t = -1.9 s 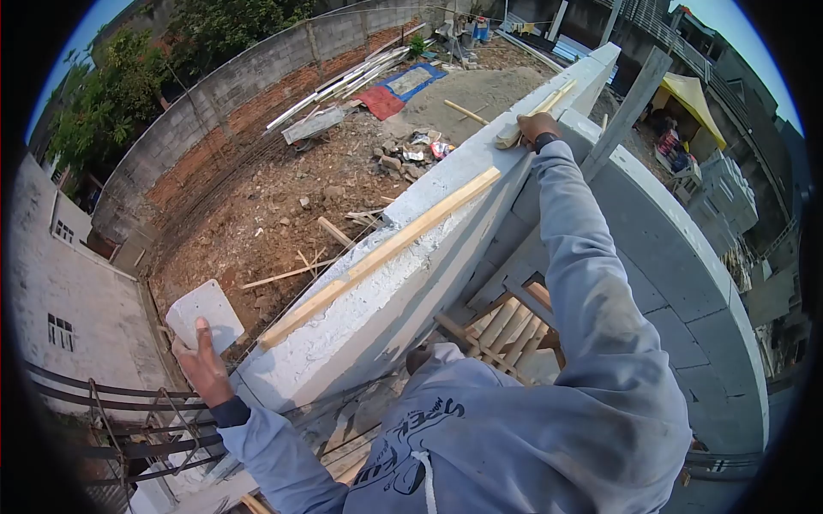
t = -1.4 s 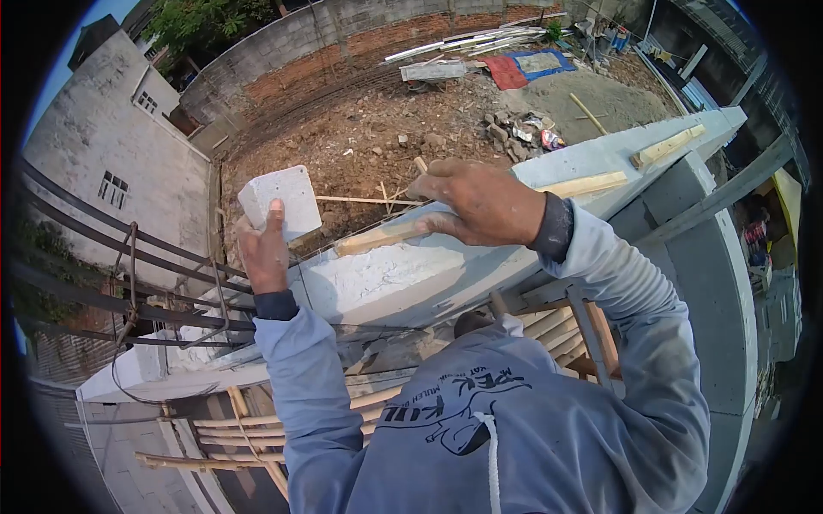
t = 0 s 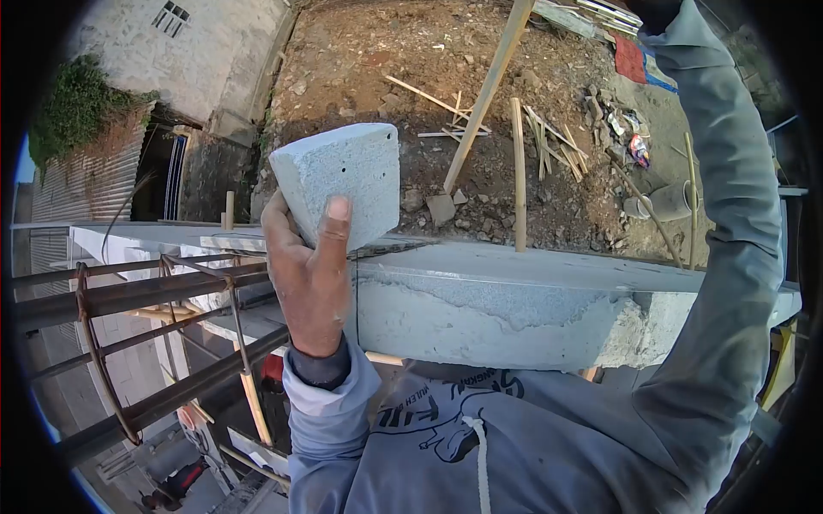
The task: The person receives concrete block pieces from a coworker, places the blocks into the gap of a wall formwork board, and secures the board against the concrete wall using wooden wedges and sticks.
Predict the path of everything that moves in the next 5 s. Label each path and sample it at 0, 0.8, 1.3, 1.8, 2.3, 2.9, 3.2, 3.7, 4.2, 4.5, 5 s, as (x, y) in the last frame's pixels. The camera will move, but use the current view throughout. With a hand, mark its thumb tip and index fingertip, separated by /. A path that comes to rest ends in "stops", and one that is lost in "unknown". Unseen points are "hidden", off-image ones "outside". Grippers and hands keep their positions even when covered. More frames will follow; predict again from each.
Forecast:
long flat wooden stick: (492, 84) (428, 229) (439, 234) (440, 234) (436, 239) (433, 242) (434, 242) (440, 235) (449, 231) (448, 234) (437, 232)
left hand: (339, 202)/(304, 183) (328, 200)/(290, 190) (319, 198)/(289, 192) (318, 193)/(290, 189) (318, 200)/(284, 195) (322, 201)/(283, 195) (321, 206)/(283, 200) (327, 214)/(277, 203) (328, 214)/(281, 205) (324, 216)/(278, 207) (342, 202)/(277, 198)
right hand: outside (458, 219)/(472, 224) (471, 228)/(466, 228) (469, 222)/(474, 222) (468, 237)/(466, 235) (459, 244)/(462, 243) (460, 242)/(461, 243) (463, 226)/(465, 227) (471, 228)/(471, 228) (475, 221)/(476, 220) (464, 217)/(463, 215)

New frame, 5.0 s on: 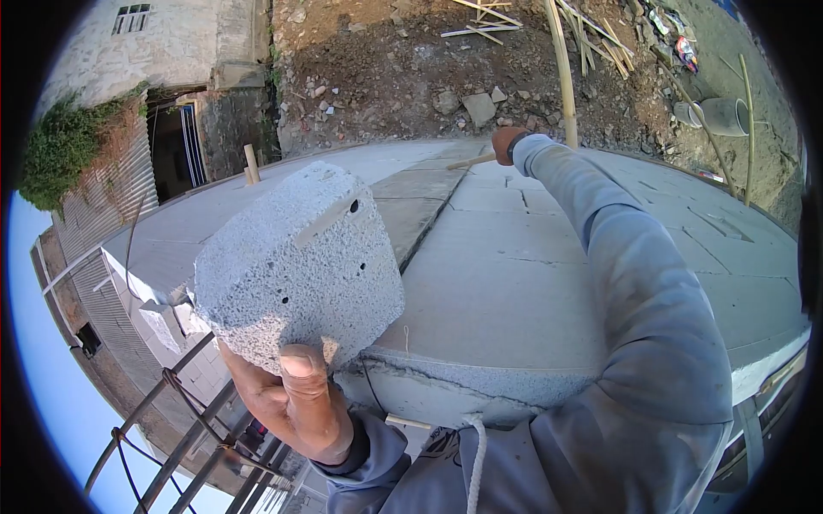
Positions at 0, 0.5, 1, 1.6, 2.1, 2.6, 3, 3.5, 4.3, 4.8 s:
right hand: (506, 152)/(504, 148) (502, 169)/(505, 170) (508, 161)/(507, 158) (501, 181)/(502, 182) (510, 171)/(510, 168) (508, 187)/(510, 185) (510, 165)/(511, 162) (502, 179)/(505, 179) (495, 167)/(495, 166) (494, 179)/(496, 177)

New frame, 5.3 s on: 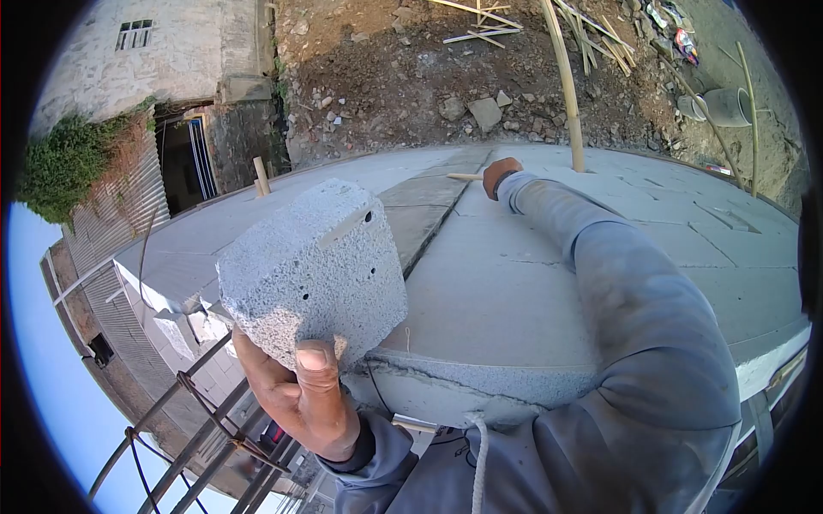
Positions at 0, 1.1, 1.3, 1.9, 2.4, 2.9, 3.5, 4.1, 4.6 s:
chunky pale concrete block piece with small holes: (312, 272) (313, 275) (313, 276) (315, 273) (315, 274) (318, 271) (316, 272) (306, 286) (315, 366)
long flat wooden stick: (468, 177) (472, 171) (472, 172) (474, 177) (461, 173) (469, 175) (467, 177) (427, 114) (195, 91)
left hand: (311, 351)/(249, 297) (312, 356)/(246, 306) (313, 356)/(249, 304) (311, 344)/(255, 295) (313, 352)/(255, 297) (315, 346)/(257, 296) (312, 350)/(259, 293) (296, 358)/(263, 293) (232, 406)/(261, 313)
right hand: (493, 185)/(496, 183) (501, 173)/(502, 170) (508, 175)/(507, 173) (499, 188)/(500, 185) (484, 170)/(486, 170) (493, 186)/(497, 186) (494, 193)/(495, 193) (469, 147)/(474, 151) (294, 224)/(288, 218)

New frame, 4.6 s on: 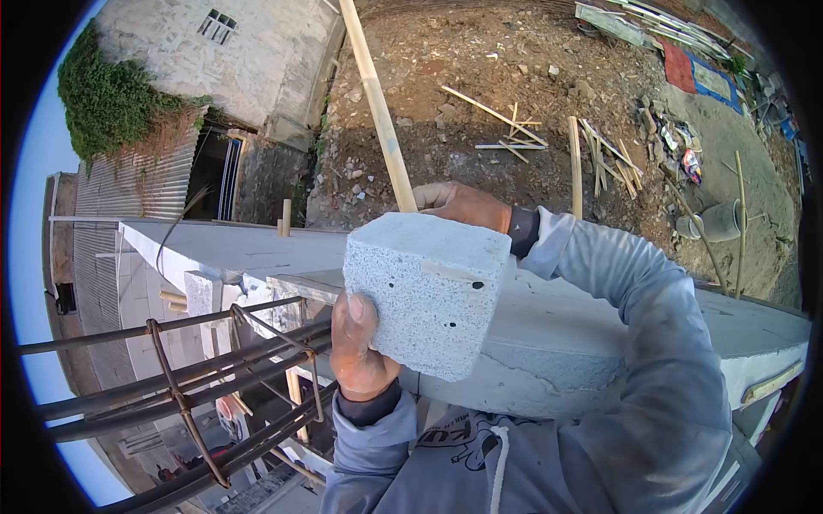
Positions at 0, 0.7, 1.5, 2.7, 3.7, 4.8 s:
chunky pale concrete block piece with small holes: (424, 294) (490, 327) (368, 236) (378, 253) (385, 250) (397, 267)
long flat wooden stick: (379, 109) (444, 176) (497, 227) (484, 249) (474, 256) hidden
left hand: (348, 305)/(381, 261) (476, 354)/(454, 282) (346, 289)/(324, 255) (339, 294)/(327, 277) (366, 300)/(333, 277) (394, 322)/(344, 246)
right hand: (411, 220)/(397, 220) (480, 134)/(441, 119) (534, 223)/(537, 222) (505, 238)/(502, 237) (491, 267)/(492, 267) (470, 74)/(476, 81)

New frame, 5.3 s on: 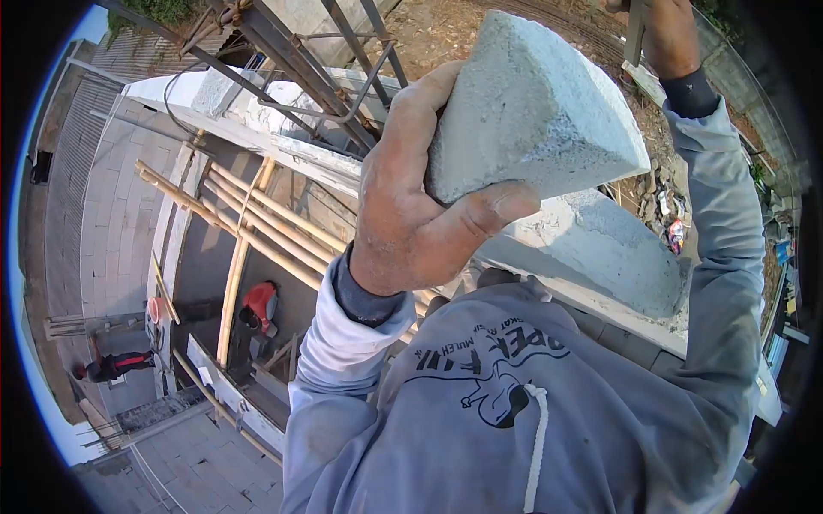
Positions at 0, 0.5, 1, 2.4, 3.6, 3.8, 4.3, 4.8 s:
chunky pale concrete block piece with small holes: (534, 113) (334, 294) (348, 308) (265, 269) (189, 87) hidden hidden hidden
long flat wooden stick: (637, 28) (712, 93) (577, 297) (404, 256) (323, 245) (335, 251) (386, 260) (417, 258)
left hand: (537, 219)/(456, 63) (310, 312)/(311, 282) (325, 311)/(338, 304) (249, 285)/(257, 274) (160, 98)/(176, 98) (184, 143)/(199, 138) (359, 242)/(365, 251) (414, 224)/(430, 242)
right hand: outside (718, 38)/(684, 18) (609, 255)/(563, 233) (458, 293)/(461, 290) (326, 261)/(336, 252) (347, 272)/(355, 264) (388, 289)/(397, 290) (414, 281)/(423, 284)

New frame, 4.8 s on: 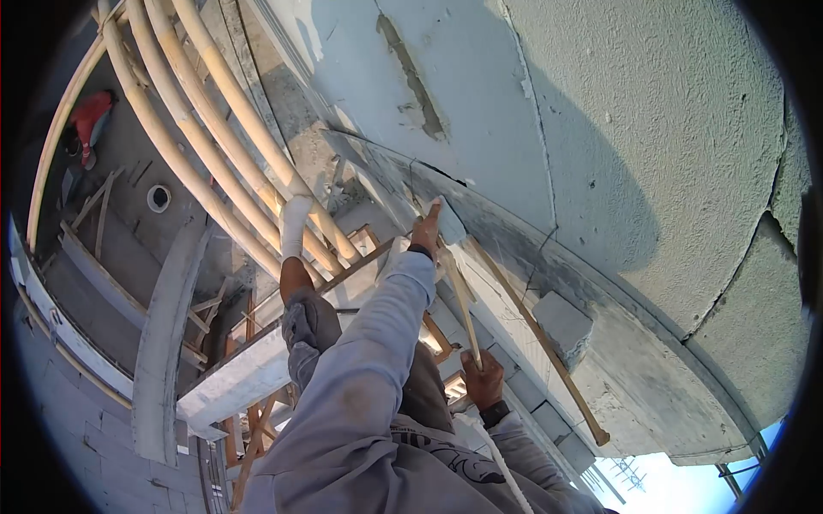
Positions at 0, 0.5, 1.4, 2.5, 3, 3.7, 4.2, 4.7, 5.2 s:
long flat wooden stick: (463, 303) (469, 293) (458, 351) (458, 314) (464, 320) (471, 283) (473, 283) (466, 273) (454, 253)
small flat concrete block piece: (449, 221) (447, 220) (446, 221) (451, 221) (453, 221) (350, 199) (315, 201) (283, 176) (266, 161)
left hand: (435, 199)/(421, 218) (427, 189)/(441, 199) (445, 200)/(414, 186) (462, 242)/(433, 191) (460, 237)/(435, 196) (350, 197)/(325, 183) (323, 202)/(288, 187) (297, 186)/(264, 166) (275, 183)/(255, 152)
right hand: (466, 355)/(469, 355) (475, 338)/(476, 333) (450, 372)/(450, 376) (467, 269)/(444, 278) (468, 268)/(445, 279) (481, 263)/(454, 269) (485, 266)/(457, 263) (486, 276)/(459, 275) (487, 280)/(461, 285)

